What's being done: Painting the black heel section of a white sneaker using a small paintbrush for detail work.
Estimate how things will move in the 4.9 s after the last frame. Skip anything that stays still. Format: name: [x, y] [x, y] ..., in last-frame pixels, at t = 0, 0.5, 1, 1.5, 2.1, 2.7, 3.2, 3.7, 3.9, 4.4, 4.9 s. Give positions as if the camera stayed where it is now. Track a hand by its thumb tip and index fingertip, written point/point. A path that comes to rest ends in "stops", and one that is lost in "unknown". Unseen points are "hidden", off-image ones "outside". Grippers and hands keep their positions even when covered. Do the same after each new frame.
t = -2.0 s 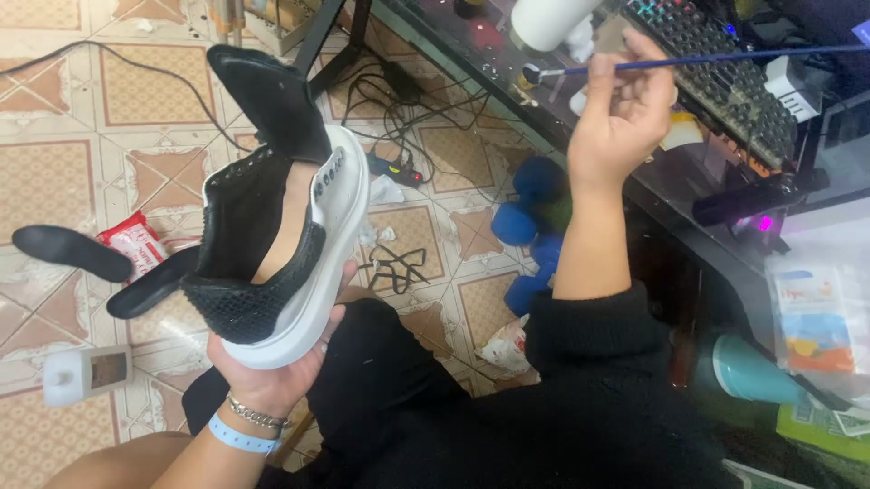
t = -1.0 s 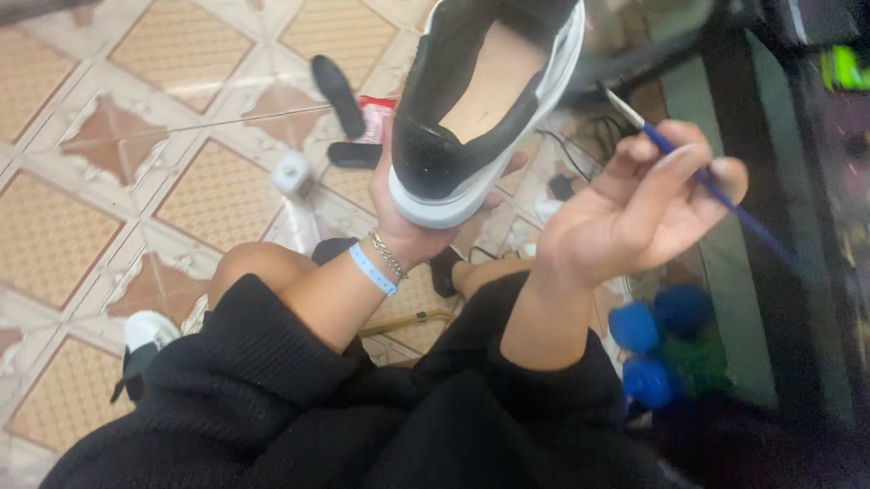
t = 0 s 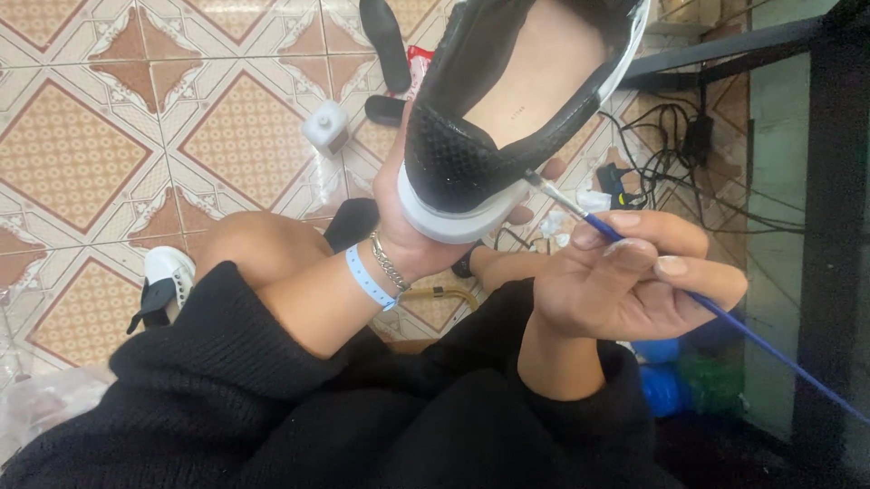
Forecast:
blue-handled paintbrush: [696, 295] [693, 295] [684, 307] [684, 306] [690, 308] [690, 311] [688, 319] [697, 327] stops
left hand: [417, 101]/[514, 108] [415, 107]/[517, 106] [412, 113]/[516, 114] [412, 120]/[496, 134] [413, 121]/[504, 125] [416, 122]/[513, 128] [409, 108]/[505, 135] [413, 108]/[503, 118] [411, 105]/[522, 120] [410, 104]/[522, 110] [408, 104]/[515, 113]
right hand: [640, 244]/[670, 261] [642, 234]/[664, 256] [631, 254]/[654, 269] [655, 241]/[666, 276] [655, 236]/[665, 273] [663, 237]/[668, 276] [646, 238]/[661, 278] [642, 241]/[660, 280] [650, 229]/[666, 276] [655, 250]/[669, 287] [670, 234]/[678, 280]

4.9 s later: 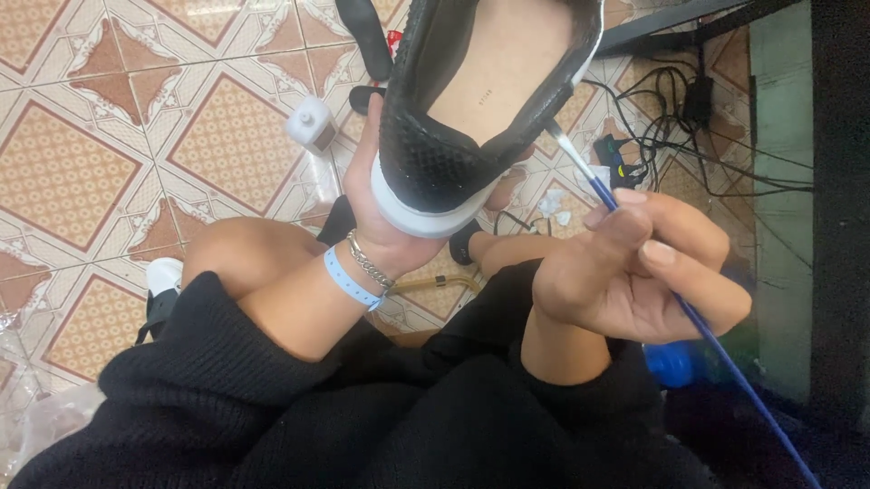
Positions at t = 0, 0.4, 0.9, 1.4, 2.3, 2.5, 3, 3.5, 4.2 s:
white sneaker with black heel: [478, 82] [478, 79] [474, 79] [473, 76] [521, 121] [544, 129] [540, 135] [549, 141] [500, 103]
blue-handled paintbrush: [682, 303] [684, 304] [695, 302] [695, 303] outside outside outside outside [728, 252]
left hand: [373, 95]/[486, 94] [371, 96]/[481, 80] [374, 97]/[456, 118] [377, 103]/[456, 120] [457, 160]/[525, 138] [470, 171]/[549, 155] [477, 175]/[549, 154] [465, 151]/[555, 159] [420, 133]/[509, 127]
right hand: [647, 213]/[661, 261] [629, 209]/[652, 253] [607, 216]/[642, 248] [607, 218]/[639, 250] outside outside outside outside [679, 194]/[697, 222]

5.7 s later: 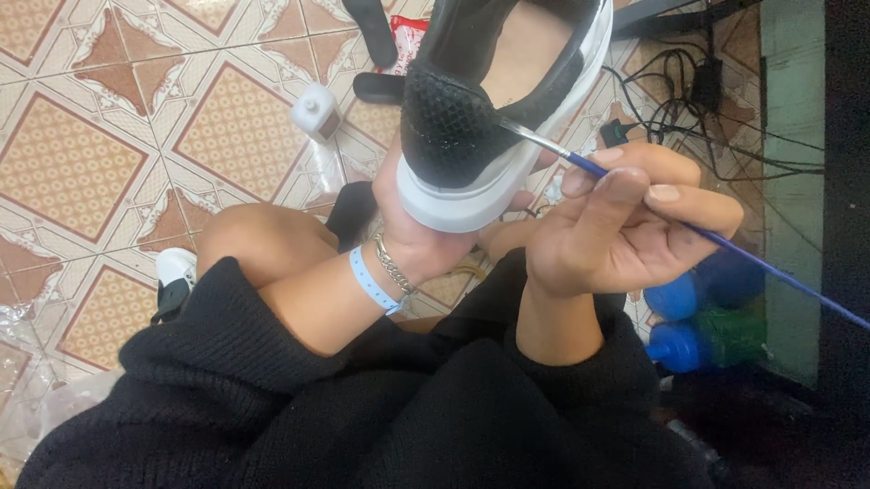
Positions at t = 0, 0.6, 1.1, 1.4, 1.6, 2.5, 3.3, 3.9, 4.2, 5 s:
white sneaker with black heel: [498, 90] [494, 85] [492, 81] [491, 81] [493, 81] [490, 86] [491, 85] [489, 85] [492, 84] [575, 131]
blue-handled paintbrush: [687, 223] [692, 238] [697, 241] [702, 240] [704, 231] [705, 247] [735, 239] [739, 246] outside outside
left hand: [415, 115]/[499, 115] [411, 111]/[485, 120] [414, 113]/[492, 112] [406, 110]/[483, 115] [408, 110]/[494, 113] [402, 122]/[483, 117] [398, 134]/[513, 116] [384, 135]/[479, 115] [388, 160]/[498, 120] [499, 161]/[574, 149]
right hand: [639, 165]/[661, 198] [636, 173]/[656, 208] [636, 187]/[657, 213] [644, 175]/[662, 210] [641, 170]/[662, 200] [646, 187]/[664, 215] [665, 166]/[681, 203] [661, 171]/[679, 206] outside outside

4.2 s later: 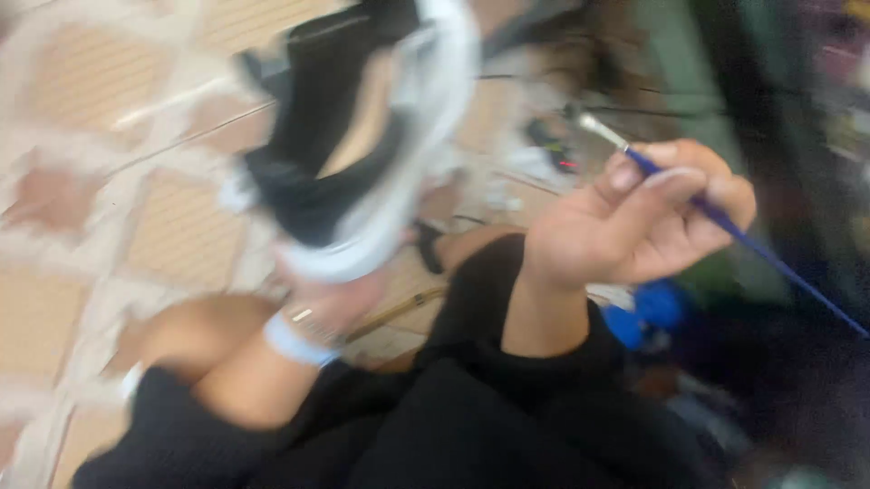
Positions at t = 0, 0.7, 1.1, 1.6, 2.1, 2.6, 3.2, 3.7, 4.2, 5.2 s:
white sneaker with black heel: [367, 129] [443, 151] [432, 149] [422, 142] [375, 121] [382, 121] [384, 126] [384, 128] [383, 130] [373, 133]
blue-handled paintbrush: [720, 221] outside outside outside [597, 221] [587, 217] [593, 235] [590, 241] [589, 244] [584, 251]
left hand: [292, 222]/[387, 157] [374, 197]/[455, 164] [374, 206]/[446, 165] [345, 185]/[429, 158] [293, 174]/[392, 144] [303, 175]/[399, 141] [305, 177]/[399, 141] [300, 176]/[395, 140] [306, 179]/[396, 142] [303, 185]/[400, 149]
right hand: [690, 175]/[701, 180] outside outside unknown

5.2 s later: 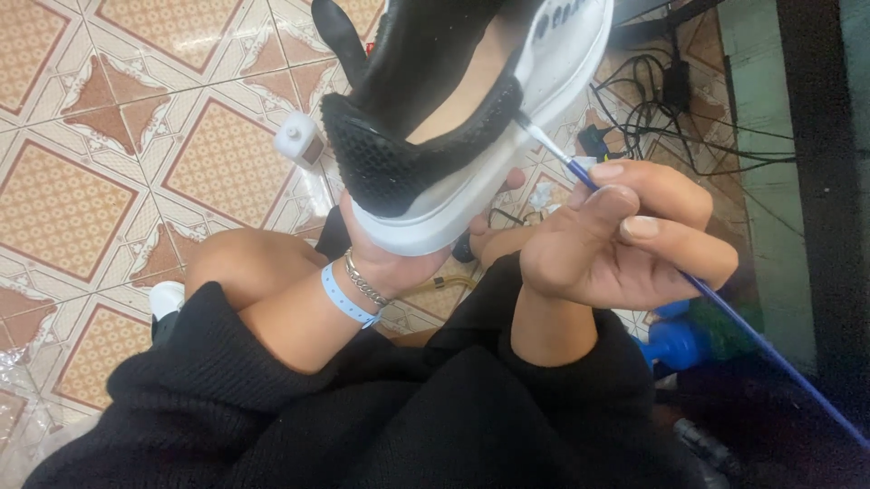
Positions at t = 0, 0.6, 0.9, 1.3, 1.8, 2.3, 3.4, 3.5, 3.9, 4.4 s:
white sneaker with black heel: [459, 106] [459, 106] [456, 105] [457, 102] [457, 98] [464, 95] [468, 95] [470, 94] [467, 85] [456, 107]
blue-handled paintbrush: [688, 276] [689, 276] [684, 275] [678, 278] [674, 278] [674, 286] [673, 275] [679, 280] [667, 273] outside
left hand: [378, 144]/[480, 128] [380, 143]/[485, 135] [382, 142]/[489, 135] [384, 144]/[490, 140] [381, 141]/[489, 139] [381, 138]/[490, 138] [378, 133]/[461, 139] [378, 132]/[462, 138] [380, 124]/[448, 129] [384, 127]/[451, 123]
right hand: [626, 190]/[643, 228] [617, 196]/[639, 230] [608, 194]/[630, 229] [607, 202]/[632, 233] [602, 204]/[630, 237] [598, 208]/[624, 240] [600, 206]/[626, 237] [598, 209]/[627, 240] [592, 201]/[620, 232] outside

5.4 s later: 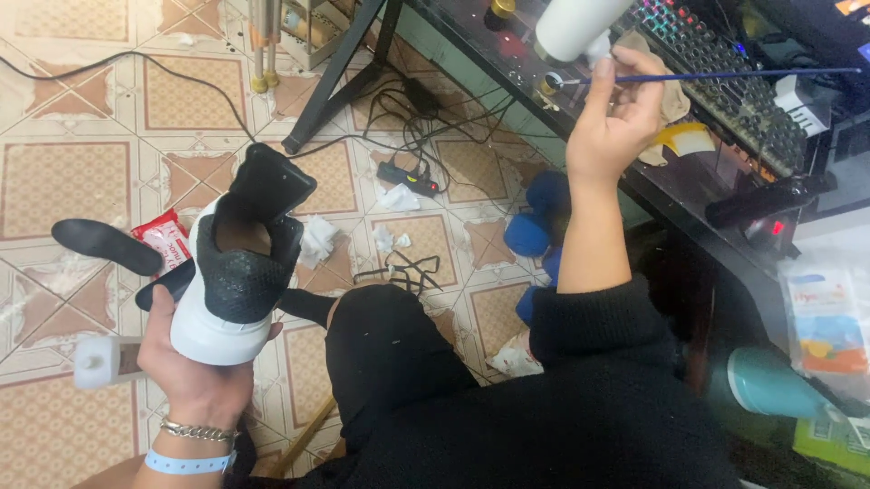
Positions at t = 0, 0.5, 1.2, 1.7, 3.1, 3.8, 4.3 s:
white sneaker with black heel: [238, 265] [230, 253] [116, 261] [126, 268] [103, 278] [111, 273] [115, 275]
blue-handled paintbrush: [707, 76] [603, 79] [291, 280] [285, 286] [297, 272] [298, 272] [289, 271]
left hand: [156, 291]/[203, 266] [170, 291]/[181, 270] [41, 314]/[66, 277] [48, 317]/[71, 276] [39, 322]/[75, 327] [46, 320]/[77, 325] [52, 320]/[86, 315]
right hand: [610, 65]/[615, 53] [626, 98]/[621, 97] [225, 254]/[248, 269] [207, 261]/[238, 275] [222, 251]/[250, 269] [221, 252]/[248, 267] [214, 251]/[243, 267]

